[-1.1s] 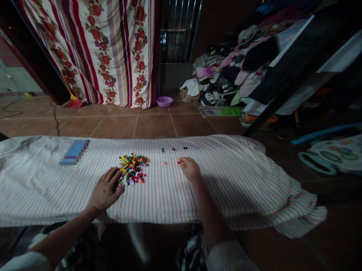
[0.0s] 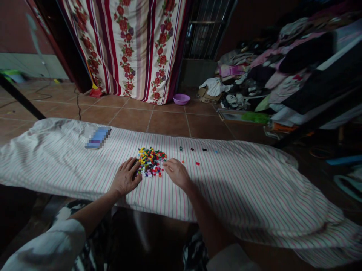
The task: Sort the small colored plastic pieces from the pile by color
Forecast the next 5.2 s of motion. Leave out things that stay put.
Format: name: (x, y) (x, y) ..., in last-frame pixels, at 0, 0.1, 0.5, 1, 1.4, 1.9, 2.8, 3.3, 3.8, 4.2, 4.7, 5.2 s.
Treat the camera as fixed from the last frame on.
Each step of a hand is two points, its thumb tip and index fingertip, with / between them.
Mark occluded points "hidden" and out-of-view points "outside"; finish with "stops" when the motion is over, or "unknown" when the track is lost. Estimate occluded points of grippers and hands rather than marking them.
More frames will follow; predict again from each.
small purple plastic piece: hidden hidden hidden hidden hidden hidden (201, 156) (211, 165) stops
right hand: (166, 166)/(162, 166) (158, 168)/(155, 168) (151, 167)/(146, 162) (150, 163)/(144, 159) (146, 164)/(143, 163) (145, 162)/(145, 162) (202, 159)/(197, 157) (212, 167)/(208, 163) (213, 168)/(206, 164) (214, 168)/(207, 163) (214, 168)/(208, 164) (211, 163)/(208, 157)

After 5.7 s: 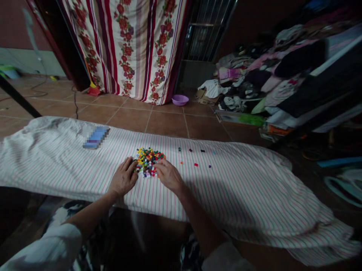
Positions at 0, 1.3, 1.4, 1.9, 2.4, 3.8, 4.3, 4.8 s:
left hand: (135, 172)/(138, 163) (138, 175)/(139, 166) (137, 175)/(138, 166) (134, 173)/(137, 163) (134, 173)/(137, 172) (137, 175)/(140, 169) stops
right hand: (157, 168)/(152, 167) (151, 167)/(147, 167) (150, 168)/(147, 168) (149, 166)/(145, 165) (148, 165)/(144, 164) (151, 170)/(148, 170) (147, 170)/(148, 170) (148, 168)/(147, 170)

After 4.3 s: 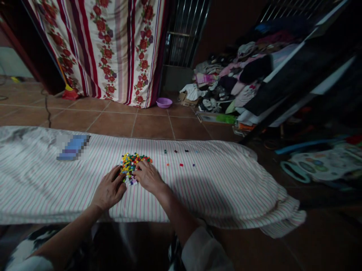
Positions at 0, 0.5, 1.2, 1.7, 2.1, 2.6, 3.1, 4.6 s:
small light pink plastic piece: hidden hidden hidden hidden hidden hidden (179, 155) (206, 166)
right hand: (134, 176)/(134, 176) (134, 174)/(133, 175) (135, 179)/(134, 179) (132, 183)/(132, 181) (133, 182)/(133, 180) (134, 179)/(132, 179) (181, 157)/(177, 155) (206, 166)/(204, 165)

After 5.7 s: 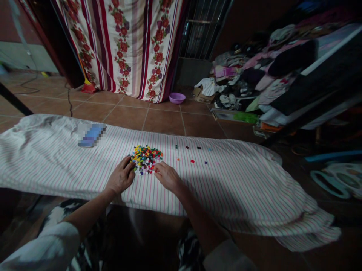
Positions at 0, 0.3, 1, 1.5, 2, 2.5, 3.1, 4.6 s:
left hand: (132, 171)/(136, 164) (131, 170)/(135, 162) (132, 170)/(137, 163) (138, 174)/(137, 163) (138, 174)/(138, 162) (135, 173)/(136, 161) (138, 176)/(141, 164) (133, 174)/(133, 162)
right hand: (157, 173)/(154, 173) (156, 170)/(152, 171) (151, 176)/(151, 168) (148, 174)/(150, 166) (149, 173)/(151, 163) (149, 174)/(148, 168) (157, 170)/(155, 164) (145, 161)/(144, 162)

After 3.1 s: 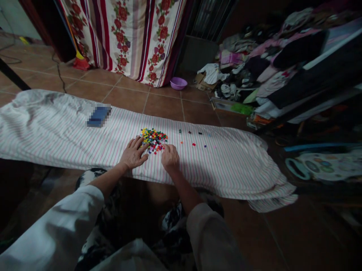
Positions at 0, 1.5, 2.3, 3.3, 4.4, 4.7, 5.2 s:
small pale gray plastic piece: hidden hidden hidden (170, 147) (204, 159) (187, 156) (184, 155)
right hand: (164, 151)/(162, 146) (152, 143)/(151, 143) (152, 143)/(149, 143) (169, 150)/(168, 148) (203, 161)/(201, 158) (189, 161)/(185, 158) (184, 158)/(182, 156)

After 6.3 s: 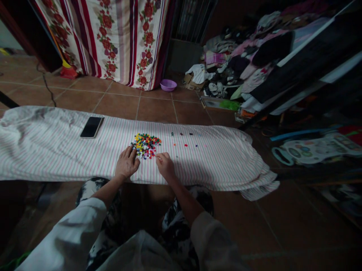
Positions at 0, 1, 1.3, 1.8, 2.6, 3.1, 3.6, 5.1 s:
small yellowish plastic piece: hidden hidden hidden hidden hidden hidden (144, 141) (191, 156)
right hand: (158, 159)/(155, 157) (153, 156)/(152, 155) (154, 156)/(151, 154) (156, 150)/(153, 147) (153, 147)/(150, 144) (150, 146)/(146, 143) (146, 142)/(143, 140) (193, 159)/(190, 157)

